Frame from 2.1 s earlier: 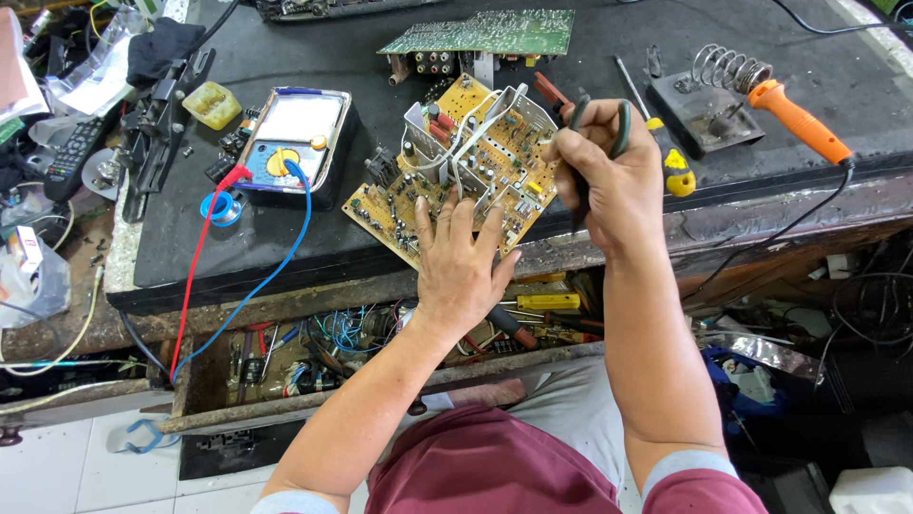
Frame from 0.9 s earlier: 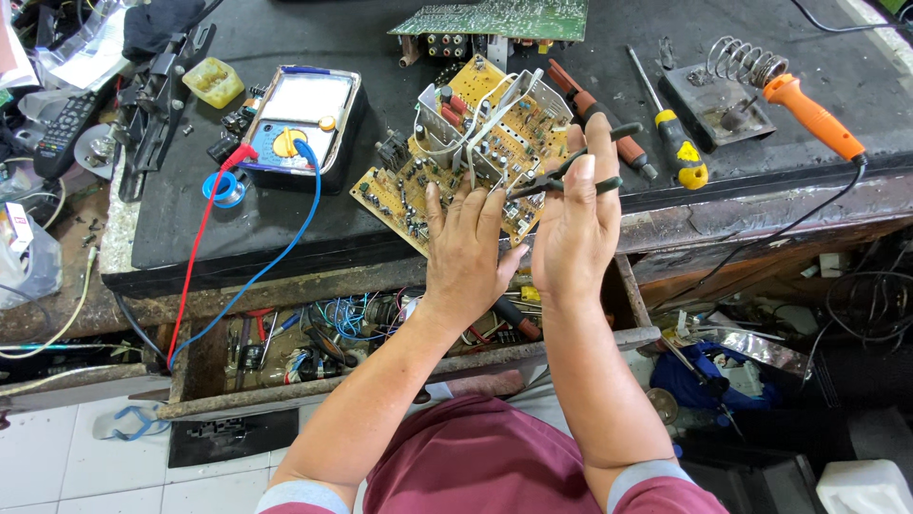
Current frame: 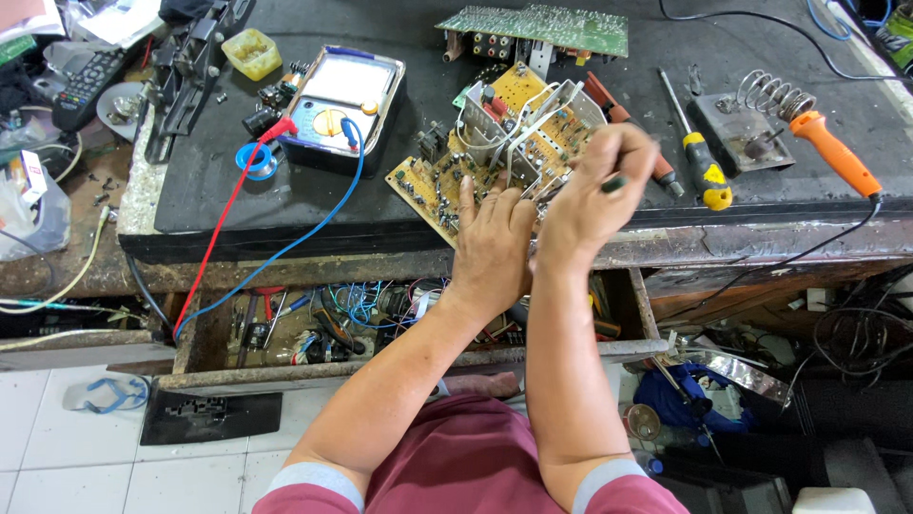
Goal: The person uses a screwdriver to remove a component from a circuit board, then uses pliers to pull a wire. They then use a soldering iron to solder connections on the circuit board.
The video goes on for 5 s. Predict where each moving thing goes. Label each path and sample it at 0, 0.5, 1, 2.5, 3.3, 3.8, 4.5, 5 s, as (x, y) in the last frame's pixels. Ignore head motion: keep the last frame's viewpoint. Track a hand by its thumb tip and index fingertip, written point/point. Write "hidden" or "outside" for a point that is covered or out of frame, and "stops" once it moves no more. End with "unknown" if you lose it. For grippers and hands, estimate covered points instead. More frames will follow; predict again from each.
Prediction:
large green and tan circuit board: (496, 154) (508, 165) (503, 153) (549, 173) (601, 164) (738, 46) (581, 138) (596, 150)
dark-handled pliers: (602, 186) (684, 157) (617, 205) hidden (538, 318) stops
small socket board with white wires: hidden hidden hidden hidden hidden outside (574, 237) (569, 273)
left hand: (528, 237)/(529, 214) (551, 262)/(535, 218) (543, 231)/(549, 211) (553, 132)/(560, 118) (620, 49)/(652, 45) outside (466, 190)/(462, 163) (532, 285)/(510, 250)
right hand: (603, 137)/(595, 136) (742, 78)/(719, 102) (751, 167)/(681, 134) (576, 231)/(562, 233) (578, 202)/(571, 189) (667, 154)/(686, 155) (608, 218)/(592, 179) (626, 230)/(648, 199)

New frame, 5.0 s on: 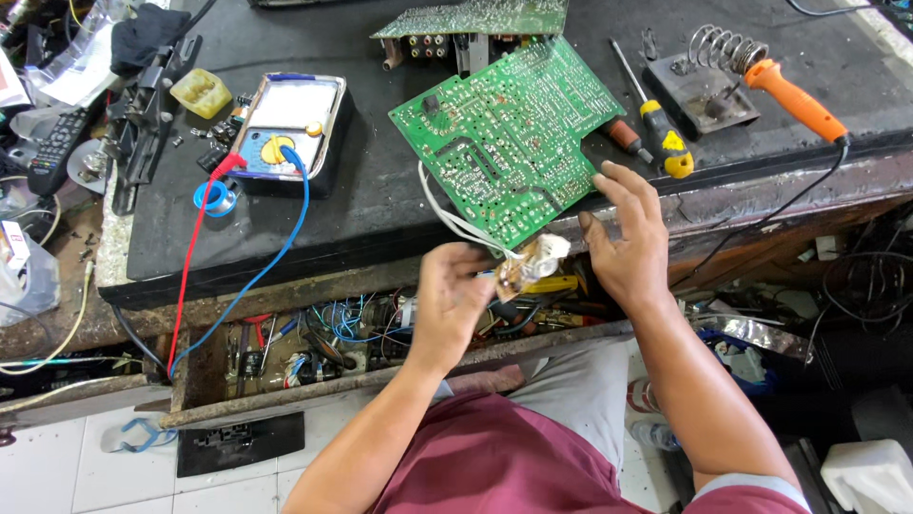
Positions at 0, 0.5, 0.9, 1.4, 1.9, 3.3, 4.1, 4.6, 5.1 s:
dark-handled pliers: (514, 312) (514, 312) (514, 312) (533, 291) (576, 314) (437, 314) (437, 320) stops
small socket board with white wires: (528, 266) (494, 295) (391, 306) (385, 308) (416, 320) (420, 344) (433, 358) (430, 361) (428, 348)
left hand: (491, 283)/(470, 250) (468, 274)/(489, 270) (353, 264)/(376, 277) (352, 281)/(366, 281) (392, 296)/(405, 294) (418, 323)/(412, 302) (441, 337)/(437, 314) (451, 343)/(442, 317) (443, 328)/(440, 313)
right hand: (583, 213)/(598, 179) (591, 219)/(603, 224) (564, 305)/(552, 293) (556, 307)/(553, 284) (642, 303)/(641, 287) (462, 319)/(448, 301) (456, 327)/(444, 315) (454, 331)/(471, 331) (446, 331)/(457, 322)

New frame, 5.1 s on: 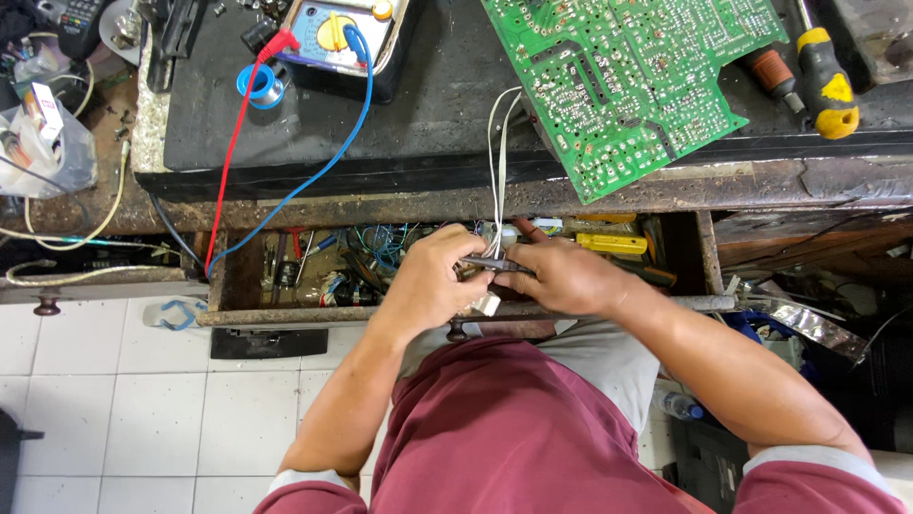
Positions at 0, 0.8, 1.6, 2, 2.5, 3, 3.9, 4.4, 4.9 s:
large green and tan circuit board: (628, 79) (628, 79) (628, 79) (628, 79) outside outside outside (589, 49) (594, 67)
small socket board with white wires: (479, 294) (421, 240) (372, 224) (465, 240) (476, 256) stops
left hand: (492, 272)/(491, 254) (419, 208)/(412, 204) (354, 186)/(351, 174) (449, 250)/(453, 217) (529, 120)/(543, 65) (597, 67)/(587, 11) (487, 3)/outside (535, 80)/(512, 46) (528, 161)/(493, 156)
right hand: (496, 276)/(508, 267) (631, 230)/(614, 221) (609, 268)/(602, 245) (647, 224)/(653, 202) (624, 118)/(621, 71) outside outside (753, 74)/(763, 49) outside

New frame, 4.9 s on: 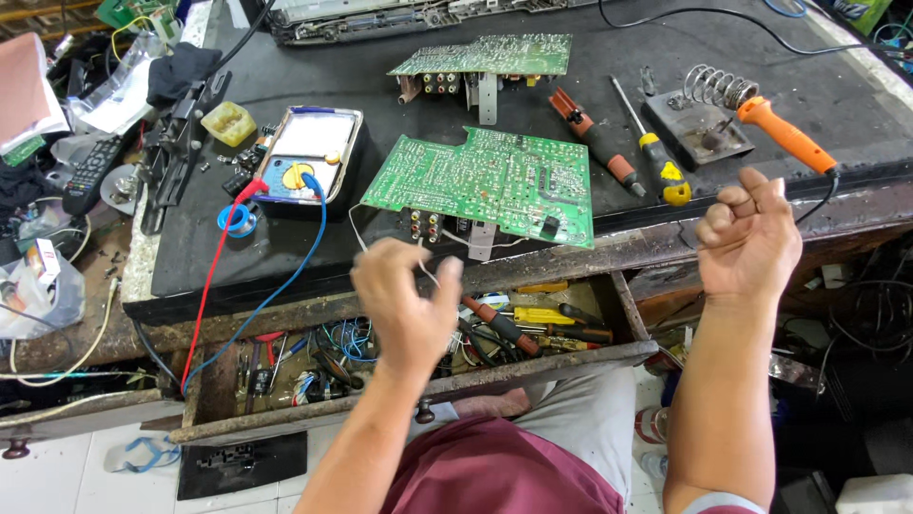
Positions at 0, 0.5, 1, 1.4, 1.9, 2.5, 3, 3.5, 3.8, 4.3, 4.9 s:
large green and tan circuit board: (485, 186) (482, 188) (514, 202) (519, 186) stops
orange soldering iron: (780, 131) (785, 139) (811, 224) (595, 244) (573, 250) (581, 213) (586, 218) (569, 224) stops
left hand: (452, 254)/(424, 253) (506, 246)/(513, 227) (497, 251)/(499, 272) (458, 122)/(495, 151) (448, 152)/(451, 151) (454, 145)/(459, 146) stops
right hand: (777, 181)/(745, 174) (813, 145)/(808, 129) (782, 239)/(815, 220) (556, 282)/(585, 237) (571, 283)/(573, 236) (583, 219)/(592, 202) (574, 215)/(594, 208) (581, 232)/(578, 219) (570, 233)/(581, 214) (562, 239)/(578, 219) (557, 243)/(572, 220)

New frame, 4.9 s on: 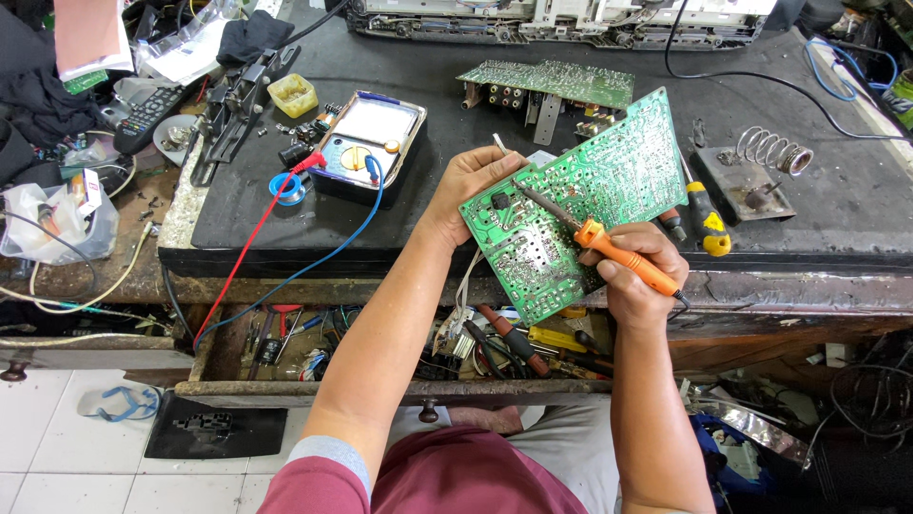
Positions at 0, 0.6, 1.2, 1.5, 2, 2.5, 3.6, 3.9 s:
orange soldering iron: (611, 247) (619, 233) (624, 235) (624, 235) (624, 235) (621, 236) (625, 245) (625, 245)
right hand: (601, 265)/(619, 245) (617, 252)/(628, 227) (627, 254)/(636, 231) (626, 251)/(636, 231) (621, 246)/(631, 225) (621, 243)/(629, 226) (611, 254)/(633, 232) (610, 252)/(633, 229)

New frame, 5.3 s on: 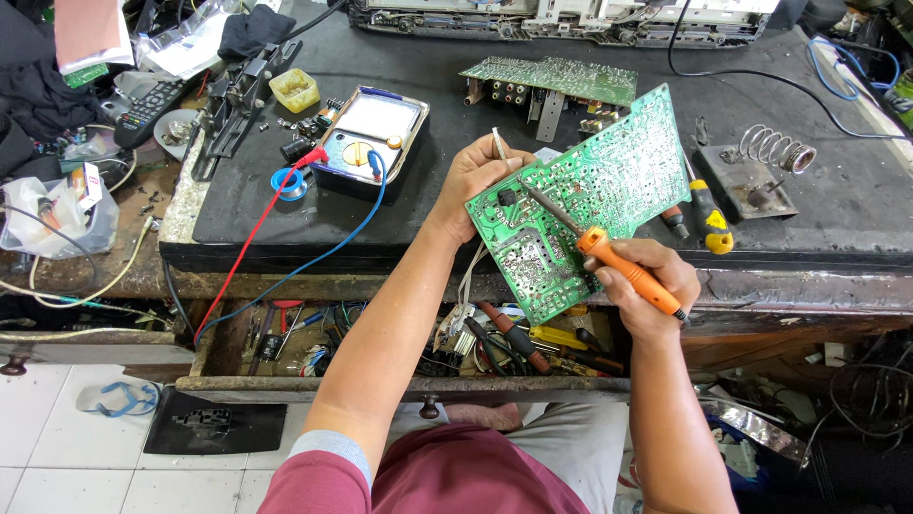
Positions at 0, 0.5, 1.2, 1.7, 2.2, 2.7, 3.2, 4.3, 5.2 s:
large green and tan circuit board: (578, 200) (580, 201) (581, 199) (592, 200) (705, 178) (776, 159) (679, 173) (567, 206) (620, 162)
orange soldering iron: (613, 260) (613, 259) (612, 256) (591, 269) (798, 242) (890, 235) (841, 227) (771, 237) (762, 175)
left hand: (521, 160)/(510, 164) (521, 153)/(518, 159) (520, 152)/(517, 157) (522, 147)/(517, 154) (530, 157)/(528, 154) (645, 202)/(633, 171) (573, 206)/(568, 194) (485, 155)/(505, 144) (522, 189)/(535, 183)
right hand: (596, 269)/(617, 249) (597, 272)/(622, 249) (601, 273)/(624, 246) (532, 306)/(580, 269) (730, 281)/(813, 234) (827, 276)/outside (797, 270)/(860, 220) (704, 254)/(786, 232) (710, 195)/(763, 164)

